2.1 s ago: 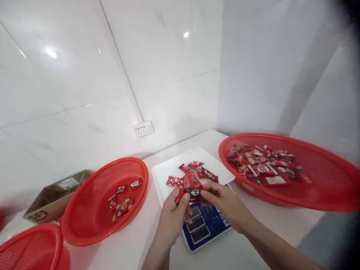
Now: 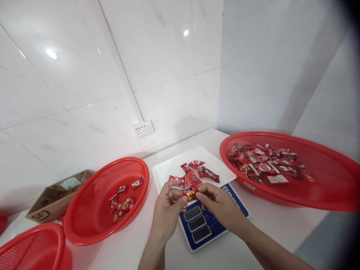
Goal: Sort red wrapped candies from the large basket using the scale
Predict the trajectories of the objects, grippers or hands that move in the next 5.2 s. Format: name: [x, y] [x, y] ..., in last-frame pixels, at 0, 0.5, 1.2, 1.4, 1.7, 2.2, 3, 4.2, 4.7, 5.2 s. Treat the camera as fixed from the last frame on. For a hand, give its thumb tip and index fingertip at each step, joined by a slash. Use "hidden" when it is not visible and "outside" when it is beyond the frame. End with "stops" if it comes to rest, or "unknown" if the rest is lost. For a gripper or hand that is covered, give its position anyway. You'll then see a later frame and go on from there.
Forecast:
red and black candy packet: [179, 196] hidden hidden hidden hidden hidden [187, 199] hidden hidden hidden
left hand: [188, 195]/[181, 184] [189, 195]/[182, 185] [185, 190]/[182, 186] [186, 191]/[181, 183] [187, 192]/[181, 186] [185, 192]/[184, 192] [182, 187]/[185, 190] [187, 193]/[185, 193] [186, 192]/[185, 192] [188, 192]/[186, 194]
right hand: [195, 192]/[197, 198] [198, 191]/[194, 191] [194, 190]/[189, 192] [195, 193]/[191, 188] [193, 192]/[190, 186] [192, 193]/[192, 192] [192, 190]/[191, 192] [193, 193]/[193, 195] [194, 192]/[195, 195] [196, 190]/[196, 198]

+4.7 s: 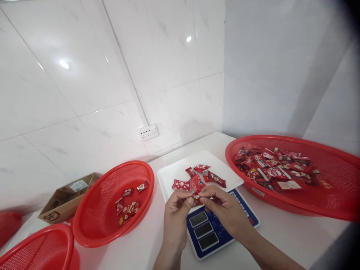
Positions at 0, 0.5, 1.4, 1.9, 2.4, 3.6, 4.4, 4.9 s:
small red candy with gold print: [196, 197] [198, 199] [211, 186] [213, 191] hidden [209, 179] stops
left hand: [192, 197]/[191, 196] [194, 196]/[192, 199] [203, 209]/[205, 201] [188, 199]/[191, 194] [176, 201]/[177, 195] [202, 232]/[202, 223] [91, 222]/[104, 211] [191, 199]/[189, 184]
right hand: [200, 197]/[201, 200] [201, 194]/[202, 203] [213, 187]/[206, 181] [218, 193]/[211, 190] [226, 198]/[220, 196] [216, 182]/[209, 184] [214, 238]/[204, 234] [221, 185]/[214, 179]

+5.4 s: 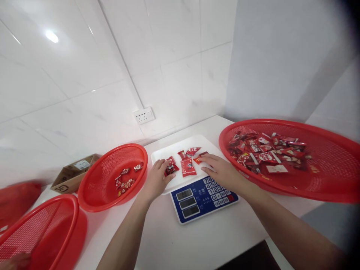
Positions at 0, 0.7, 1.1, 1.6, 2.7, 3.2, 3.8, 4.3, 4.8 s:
red and black candy packet: [171, 169] [174, 166] [173, 167] [172, 169] [178, 171] hidden hidden hidden hidden
bright red candy packet: [188, 167] [188, 167] [189, 167] [215, 179] [234, 230] [227, 225] stops
red packet with white dots: [170, 161] [171, 160] [166, 163] [166, 163] [175, 163] [172, 166] [169, 168] stops
maroon candy packet: [204, 155] [204, 155] [204, 155] [204, 155] [204, 155] [204, 155] [211, 158] [196, 167] [195, 167]
left hand: [174, 173]/[170, 161] [180, 176]/[177, 164] [197, 172]/[191, 162] [216, 195]/[214, 181] [178, 176]/[179, 166] [190, 159]/[192, 151] [211, 157]/[210, 150] [203, 169]/[200, 161] [202, 167]/[188, 153]
right hand: [204, 167]/[197, 159] [217, 172]/[211, 167] [211, 174]/[205, 170] [215, 188]/[204, 167] [223, 228]/[217, 235] [223, 229]/[214, 232] [225, 232]/[213, 231] [225, 235]/[213, 233] [221, 234]/[212, 236]

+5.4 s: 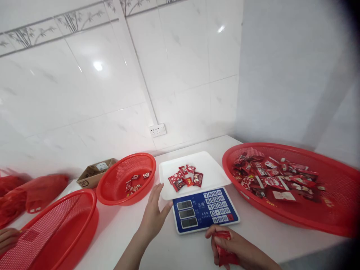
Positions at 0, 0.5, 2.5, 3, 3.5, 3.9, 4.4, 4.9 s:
red mesh basket: [56, 232] [56, 232] [56, 232] [56, 232] [68, 225] [126, 193] [118, 200] [116, 198]
bright red candy packet: [225, 246] [223, 246] hidden hidden hidden [219, 238] [219, 236] [217, 240]
left hand: [169, 202]/[163, 184] [142, 227]/[139, 211] [249, 174]/[254, 161] [141, 191]/[136, 182] [105, 217]/[104, 217] [143, 204]/[145, 199] [148, 201]/[147, 190] [182, 185]/[183, 173]

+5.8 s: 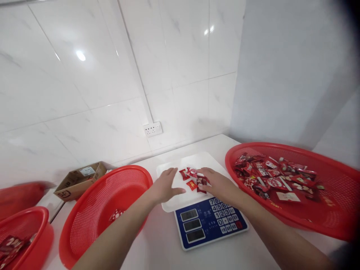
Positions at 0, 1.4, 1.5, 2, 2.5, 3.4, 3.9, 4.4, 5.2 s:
bright red candy packet: hidden hidden hidden [204, 173] [193, 175] stops
bunch of red and white candies: [189, 173] [195, 172] [196, 169] [159, 172] [130, 191] stops
left hand: [183, 190]/[176, 169] [185, 187]/[179, 167] [198, 184]/[186, 163] [168, 175]/[166, 167] [144, 194]/[140, 179] [180, 183]/[176, 176] [171, 183]/[169, 178] [170, 183]/[168, 178] [172, 184]/[171, 179]
right hand: [203, 184]/[196, 170] [197, 180]/[192, 173] [194, 175]/[191, 169] [197, 177]/[195, 164] [220, 171]/[217, 152] [252, 192]/[239, 172] [271, 192]/[257, 176] unknown

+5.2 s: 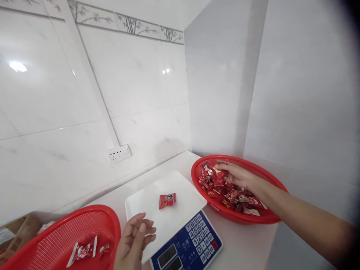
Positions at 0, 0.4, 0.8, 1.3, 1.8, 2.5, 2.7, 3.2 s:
handful of red and gold candies: [219, 177] [158, 217] [136, 225] [130, 226] [141, 226] [138, 233] [137, 228] [141, 222]
small dark red candy: hidden hidden [147, 210] [157, 205] [162, 218] stops
red and gold foil packet: hidden hidden hidden [138, 213] [153, 215] [164, 206] [168, 204] [180, 202]
left hand: [143, 222]/[142, 215] [152, 225]/[148, 209] [135, 219]/[135, 212] [127, 218]/[129, 212] [141, 221]/[142, 214] [138, 220]/[142, 218] [137, 219]/[139, 215] [149, 226]/[144, 212]
right hand: [213, 168]/[215, 167] [162, 216]/[159, 202] [147, 210]/[142, 203] [161, 202]/[159, 200] [161, 206]/[157, 202] [167, 202]/[171, 210] [172, 199]/[175, 206] [181, 200]/[179, 189]

